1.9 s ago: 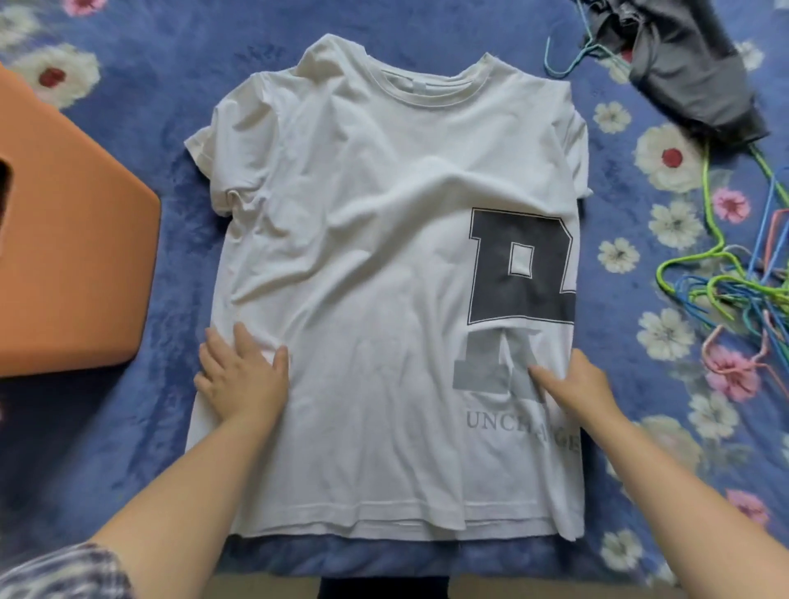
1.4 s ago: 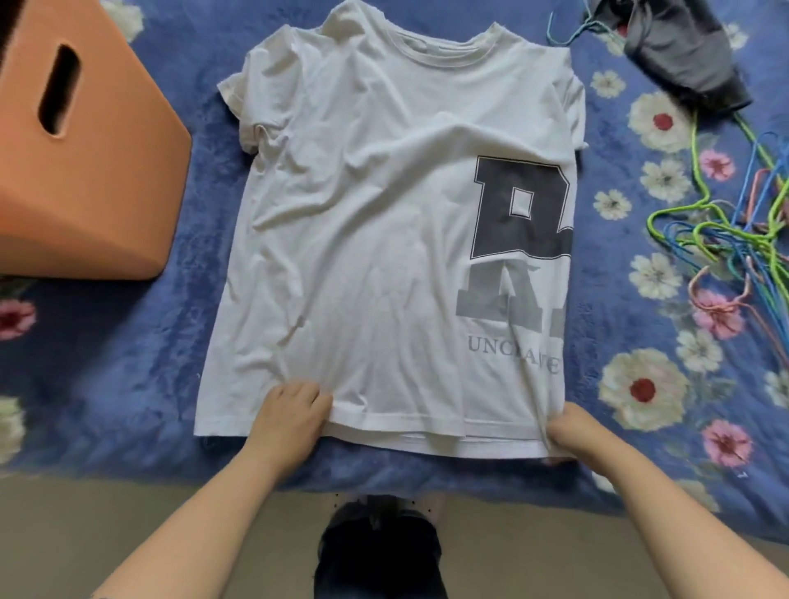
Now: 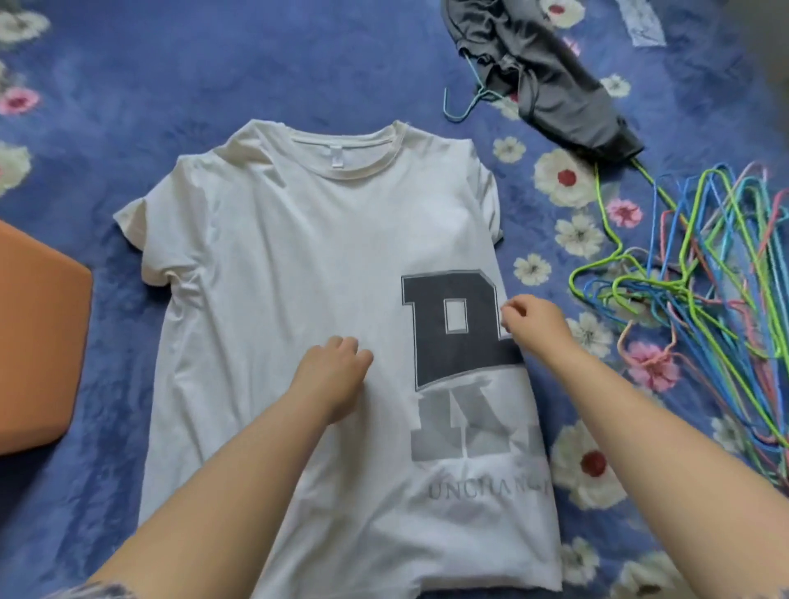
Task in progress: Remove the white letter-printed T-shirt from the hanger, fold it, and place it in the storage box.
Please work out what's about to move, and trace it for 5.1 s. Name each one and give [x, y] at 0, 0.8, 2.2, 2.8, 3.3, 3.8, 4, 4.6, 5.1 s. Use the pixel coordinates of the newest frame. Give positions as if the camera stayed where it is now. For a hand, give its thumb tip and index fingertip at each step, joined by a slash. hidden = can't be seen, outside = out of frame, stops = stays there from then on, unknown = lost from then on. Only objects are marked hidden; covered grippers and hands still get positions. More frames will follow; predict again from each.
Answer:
white letter-printed T-shirt: [345, 346] [370, 274] [365, 261] [350, 285] [352, 316] [341, 337] [331, 327] [338, 305] [345, 298]
left hand: [354, 364]/[361, 350] [409, 259]/[392, 248] [487, 275]/[466, 240] [489, 265]/[468, 241] [331, 247]/[317, 243] [324, 272]/[319, 255] [372, 276]/[369, 267] [443, 255]/[439, 266] [451, 257]/[432, 262]
right hand: [508, 308]/[500, 320] [589, 183]/[602, 176] [557, 229]/[558, 238] [543, 228]/[546, 232] [403, 224]/[418, 219] [440, 203]/[444, 187] [457, 182]/[474, 191] [466, 172]/[473, 180] [489, 162]/[512, 170]

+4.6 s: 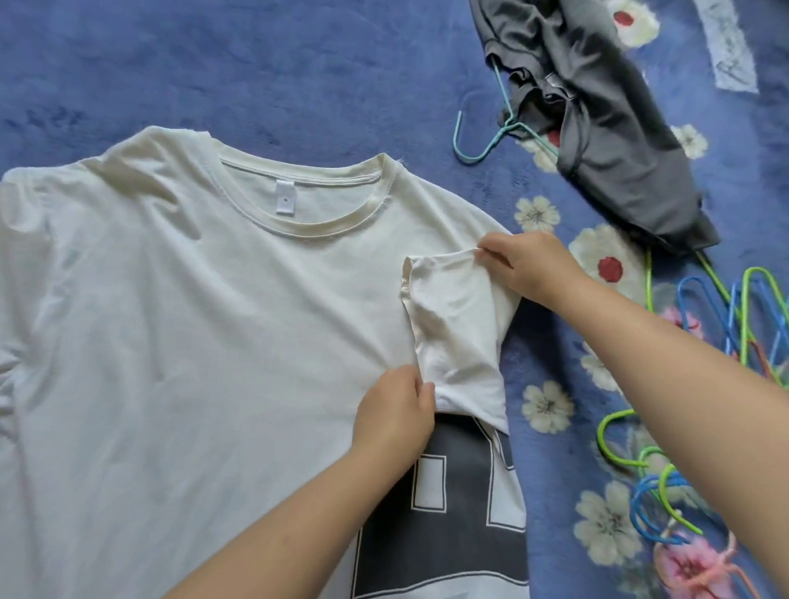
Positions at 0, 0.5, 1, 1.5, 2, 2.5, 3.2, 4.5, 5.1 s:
white letter-printed T-shirt: [253, 438] [263, 430] [279, 420] [252, 449] [266, 482] [151, 491] [204, 457] [192, 435] [192, 428]
left hand: [424, 370]/[414, 396] [434, 378]/[406, 377] [447, 348]/[432, 372] [410, 364]/[406, 371] outside outside [64, 357]/[44, 353] [75, 353]/[27, 377] [70, 324]/outside
right hand: [473, 244]/[481, 250] [508, 233]/[537, 244] [528, 235]/[532, 240] [419, 313]/[438, 270] [272, 353]/[306, 299] [157, 392]/[200, 315] [94, 222]/[121, 217] [108, 195]/[107, 213] [167, 251]/[165, 257]

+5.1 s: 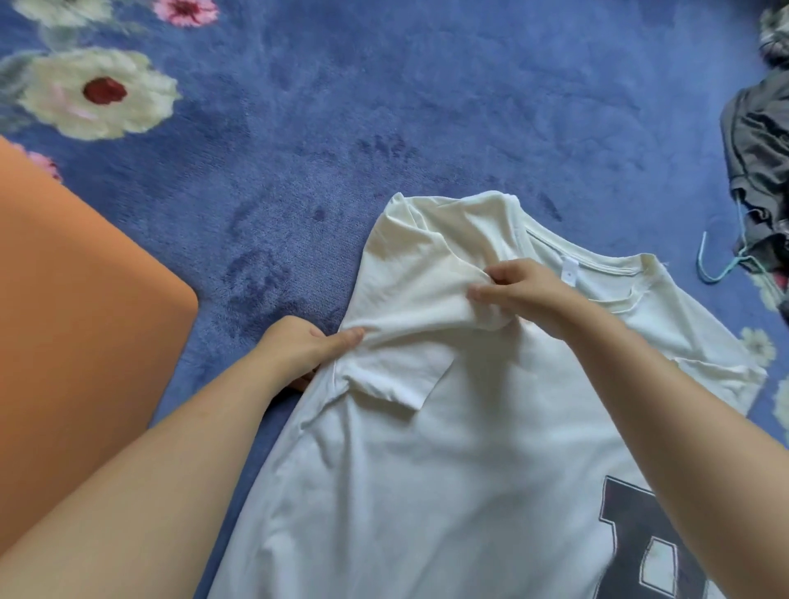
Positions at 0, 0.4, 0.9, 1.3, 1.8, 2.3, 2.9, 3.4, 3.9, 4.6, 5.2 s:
white letter-printed T-shirt: [493, 469] [500, 478] [499, 493] [485, 556] [509, 596] outside outside outside [597, 412] [541, 382] [575, 394]
left hand: [363, 330]/[307, 349] [396, 392]/[402, 389] [386, 420]/[394, 388] [348, 557]/[339, 499] outside outside unknown
right hand: [464, 292]/[472, 300] [456, 280]/[455, 290] [494, 308]/[502, 285] [543, 553]/[531, 515] outside outside outside outside outside [746, 363]/[747, 348] [785, 565]/[680, 502]

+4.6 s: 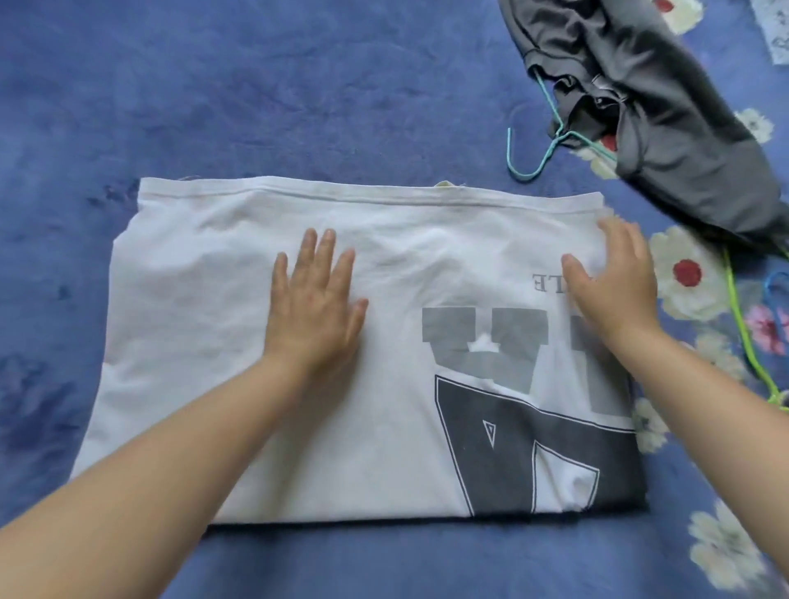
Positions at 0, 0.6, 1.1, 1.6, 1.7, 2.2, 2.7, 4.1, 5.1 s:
white letter-printed T-shirt: [376, 358] [380, 366] [461, 386] [467, 403] [463, 409] [246, 388] [217, 357] [250, 349] [121, 130]
left hand: [360, 299]/[338, 263] [489, 293]/[518, 271] [577, 285]/[589, 284] [567, 242]/[568, 251] [550, 234]/[556, 241] [215, 228]/[257, 222] [150, 227]/[171, 218] [175, 424]/[148, 430] outside
right hand: [565, 254]/[589, 232] [631, 464]/[565, 421] [607, 480]/[577, 447] [703, 551]/[596, 461] [687, 567]/[604, 493] [291, 551]/[263, 576] [42, 527]/[87, 469] [336, 474]/[327, 467] [267, 7]/[298, 38]

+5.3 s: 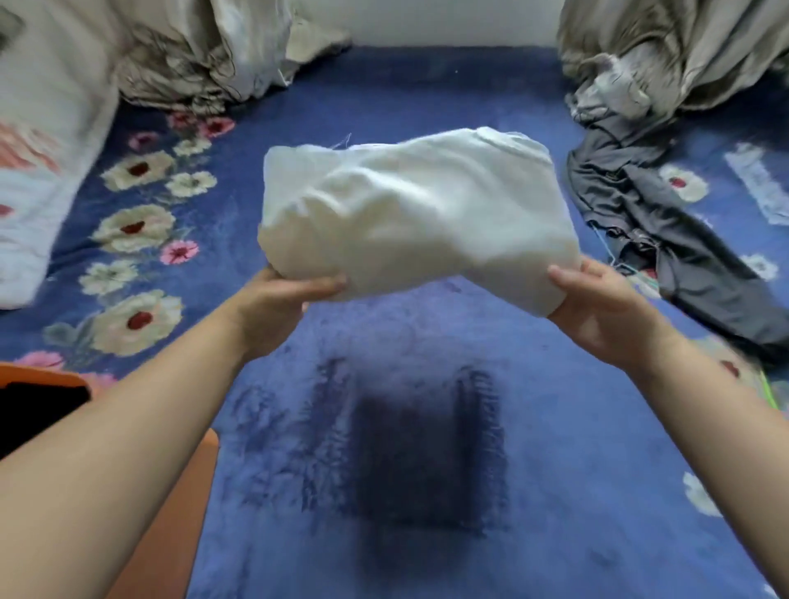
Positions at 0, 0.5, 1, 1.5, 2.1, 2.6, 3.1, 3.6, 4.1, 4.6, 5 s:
white letter-printed T-shirt: [419, 216] [427, 463] [441, 447] [425, 415] [424, 405] [427, 414] [428, 518] hidden hidden outside outside
left hand: [341, 295]/[355, 252] [359, 574]/[358, 512] [372, 453]/[367, 423] [375, 401]/[373, 375] [410, 421]/[390, 387] [371, 391]/[357, 400] [357, 504]/[366, 453] unknown
right hand: [537, 269]/[513, 250] [494, 532]/[485, 510] [536, 441]/[519, 425] [485, 387]/[496, 381] [447, 408]/[452, 378] [482, 408]/[492, 406] [503, 446]/[498, 441] outside/[130, 580] outside outside outside

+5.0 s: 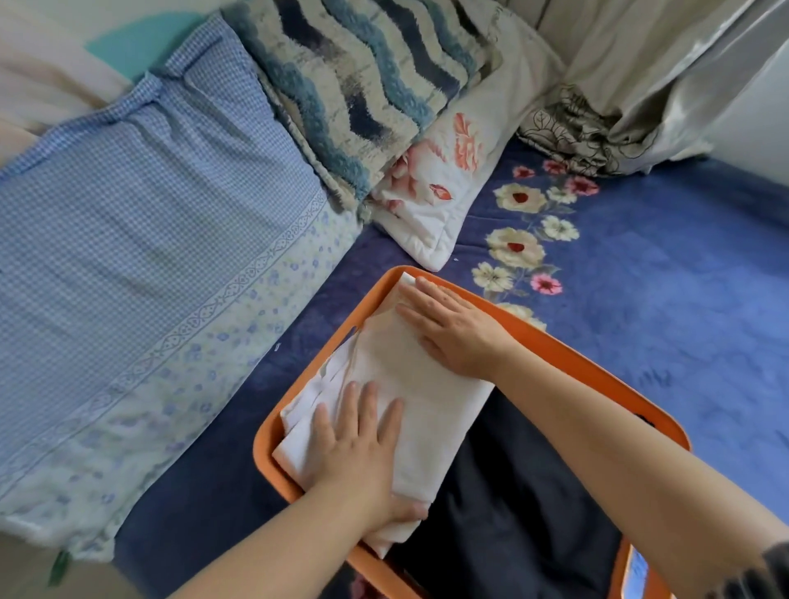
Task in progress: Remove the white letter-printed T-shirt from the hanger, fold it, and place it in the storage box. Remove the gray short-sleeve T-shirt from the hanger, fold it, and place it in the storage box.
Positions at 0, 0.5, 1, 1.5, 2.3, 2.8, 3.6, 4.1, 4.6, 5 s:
white letter-printed T-shirt: [392, 401] [387, 399] [391, 406] [389, 406] [595, 499] hidden hidden hidden hidden hidden
left hand: [428, 494]/[398, 384] [377, 505]/[383, 398] [412, 494]/[363, 393] [410, 496]/[359, 392] outside/[776, 455] outside outside outside unknown
right hand: [422, 333]/[401, 303] [394, 343]/[389, 317] [410, 329]/[394, 311] [404, 333]/[387, 316] outside outside outside outside unknown

